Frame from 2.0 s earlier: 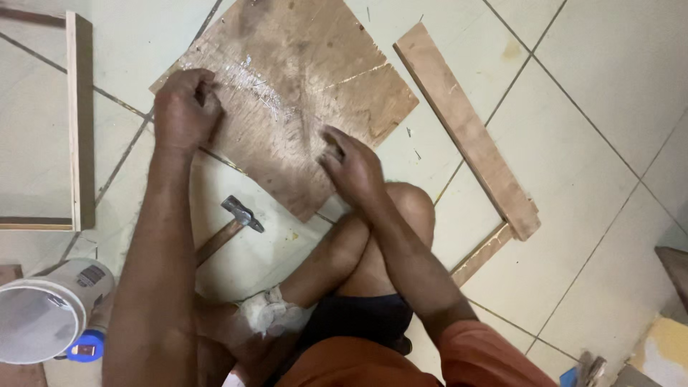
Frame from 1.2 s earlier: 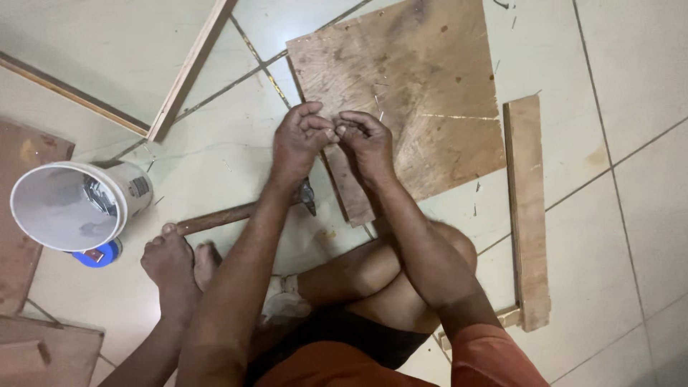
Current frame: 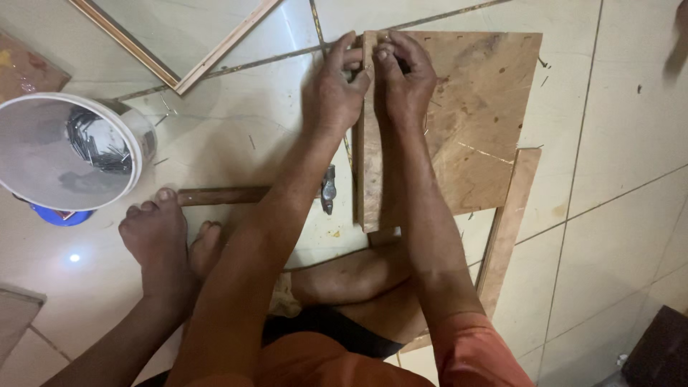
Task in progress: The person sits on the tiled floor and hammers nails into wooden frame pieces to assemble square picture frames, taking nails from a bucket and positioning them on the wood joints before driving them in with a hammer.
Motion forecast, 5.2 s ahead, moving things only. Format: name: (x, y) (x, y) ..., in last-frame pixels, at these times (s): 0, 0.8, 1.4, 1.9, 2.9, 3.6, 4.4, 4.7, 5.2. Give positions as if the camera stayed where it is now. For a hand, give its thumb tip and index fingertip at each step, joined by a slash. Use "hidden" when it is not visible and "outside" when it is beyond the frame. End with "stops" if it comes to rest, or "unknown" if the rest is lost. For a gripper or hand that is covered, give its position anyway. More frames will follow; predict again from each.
hammer with wooden handle: (253, 195) (253, 195) (253, 195) (253, 195) (338, 84) (333, 68) (342, 45) (329, 47) (350, 57)
small metal nail: (378, 49) (376, 46) (377, 46) (371, 43) (354, 42) (356, 44) hidden hidden hidden
left hand: (372, 74)/(349, 31) (371, 71)/(338, 17) (371, 69)/(337, 19) (346, 108)/(334, 61) (336, 118)/(327, 94) (333, 101)/(322, 71) (330, 108)/(324, 64) (310, 106)/(302, 75) (342, 108)/(323, 59)
right hand: (383, 50)/(391, 29) (378, 34)/(384, 17) (377, 38)/(385, 20) (371, 37)/(381, 18) (351, 45)/(375, 14) (360, 49)/(381, 11) (388, 54)/(406, 1) (385, 53)/(402, 2) (386, 54)/(401, 4)

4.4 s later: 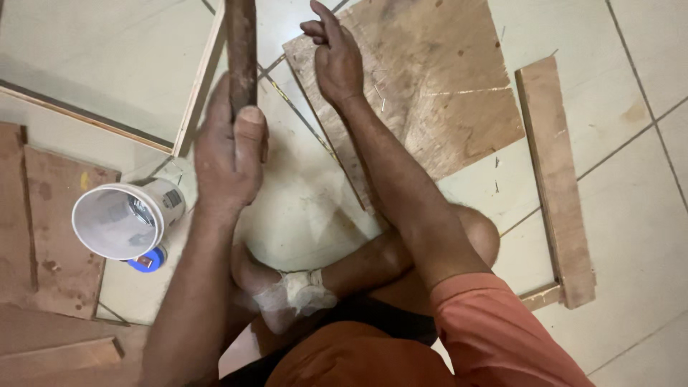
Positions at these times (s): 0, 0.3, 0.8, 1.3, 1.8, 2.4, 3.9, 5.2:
hammer with wooden handle: (243, 65) (246, 70) (253, 70) (240, 147) (247, 167) (247, 167) (250, 161) (253, 158)
left hand: (250, 118)/(244, 86) (245, 124)/(242, 101) (259, 115)/(238, 82) (248, 167)/(256, 161) (287, 79)/(266, 51) (296, 67)/(275, 37) (265, 174)/(247, 169) (267, 173)/(250, 170)
right hand: (327, 44)/outside (324, 44)/outside (326, 45)/outside (316, 46)/(303, 14) (320, 78)/(317, 43) (323, 81)/(316, 53) (344, 77)/(343, 73) (330, 69)/(325, 61)

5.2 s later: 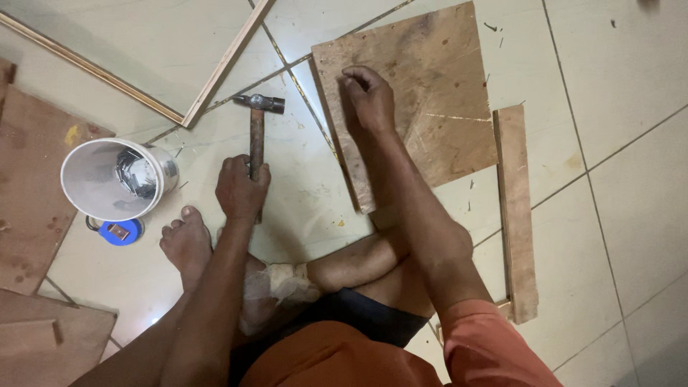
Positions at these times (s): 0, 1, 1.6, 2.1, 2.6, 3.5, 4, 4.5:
hammer with wooden handle: (257, 148) (256, 147) (258, 154) (258, 154) (258, 153) (317, 122) (309, 103) (314, 96)
small metal nail: (344, 77) (327, 84) (328, 84) (328, 83) (328, 84) (325, 87) hidden hidden
left hand: (266, 166)/(248, 160) (265, 167)/(248, 161) (327, 120)/(309, 91) (320, 115)/(304, 84) (269, 185)/(245, 157) (317, 152)/(304, 122) (302, 154)/(289, 124) (309, 148)/(295, 114)
right hand: (347, 81)/(343, 73) (326, 88)/(330, 77) (327, 86)/(333, 65) (326, 84)/(332, 63) (325, 85)/(331, 61) (322, 90)/(333, 56) (343, 87)/(361, 46) (358, 91)/(371, 46)

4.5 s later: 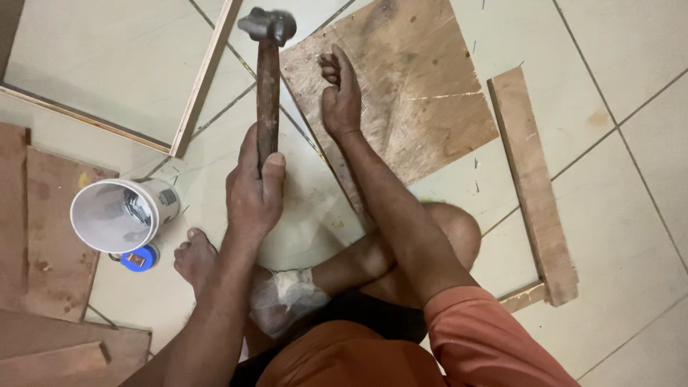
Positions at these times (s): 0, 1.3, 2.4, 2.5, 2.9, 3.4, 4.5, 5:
hammer with wooden handle: (268, 105) (251, 164) (242, 173) (242, 173) (241, 171) (263, 150) (268, 102) (275, 98)
small metal nail: hidden hidden hidden (321, 124) (311, 116) (314, 120) (309, 119) (299, 125)
left hand: (274, 158)/(258, 126) (259, 184)/(264, 185) (258, 185)/(260, 191) (259, 186)/(260, 193) (258, 187)/(259, 191) (289, 166)/(275, 156) (302, 121)/(290, 118) (297, 127)/(280, 117)
right hand: (334, 87)/(335, 38) (314, 102)/(309, 86) (333, 120)/(327, 121) (324, 125)/(320, 120) (316, 119)/(312, 114) (317, 117)/(314, 93) (306, 114)/(303, 107) (299, 128)/(297, 121)

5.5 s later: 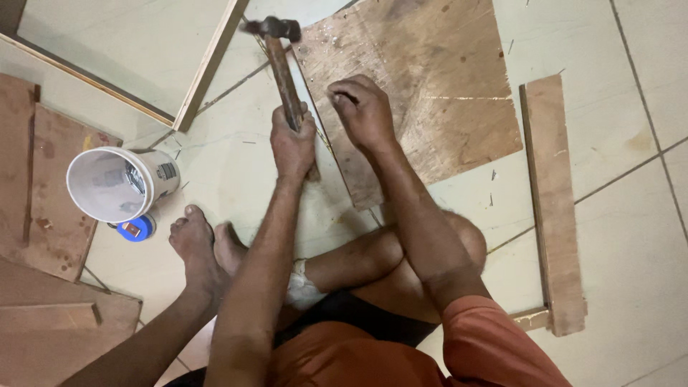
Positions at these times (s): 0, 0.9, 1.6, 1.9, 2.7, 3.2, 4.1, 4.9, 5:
hammer with wooden handle: (286, 88) (296, 98) (295, 100) (285, 103) (295, 153) (273, 162) (287, 167) (270, 175) (262, 175)
left hand: (310, 112)/(296, 104) (320, 123)/(310, 112) (321, 128)/(312, 115) (307, 137)/(290, 120) (299, 186)/(285, 157) (284, 194)/(276, 166) (295, 189)/(281, 161) (276, 193)/(279, 194) (272, 194)/(275, 199)
right hand: (333, 97)/(328, 91) (324, 112)/(323, 106) (321, 115)/(322, 109) (323, 114)/(319, 98) (321, 116)/(320, 94) (348, 104)/(340, 62) (356, 104)/(336, 65) (392, 87)/(391, 65) (402, 89)/(398, 78)

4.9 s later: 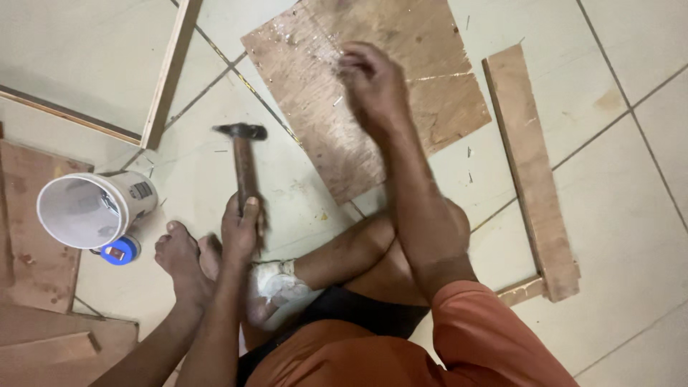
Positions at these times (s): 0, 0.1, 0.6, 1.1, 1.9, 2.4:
small metal nail: (338, 101) (338, 101) hidden hidden (303, 130) (303, 127)
left hand: (255, 198)/(259, 198) (251, 198)/(256, 203) (252, 196)/(254, 201) (253, 196)/(256, 200) (259, 194)/(257, 198) (268, 203)/(252, 182)
right hand: (351, 76)/(347, 54) (360, 76)/(355, 67) (335, 86)/(336, 87) (333, 93)/(327, 95) (307, 133)/(307, 126) (307, 129)/(305, 117)

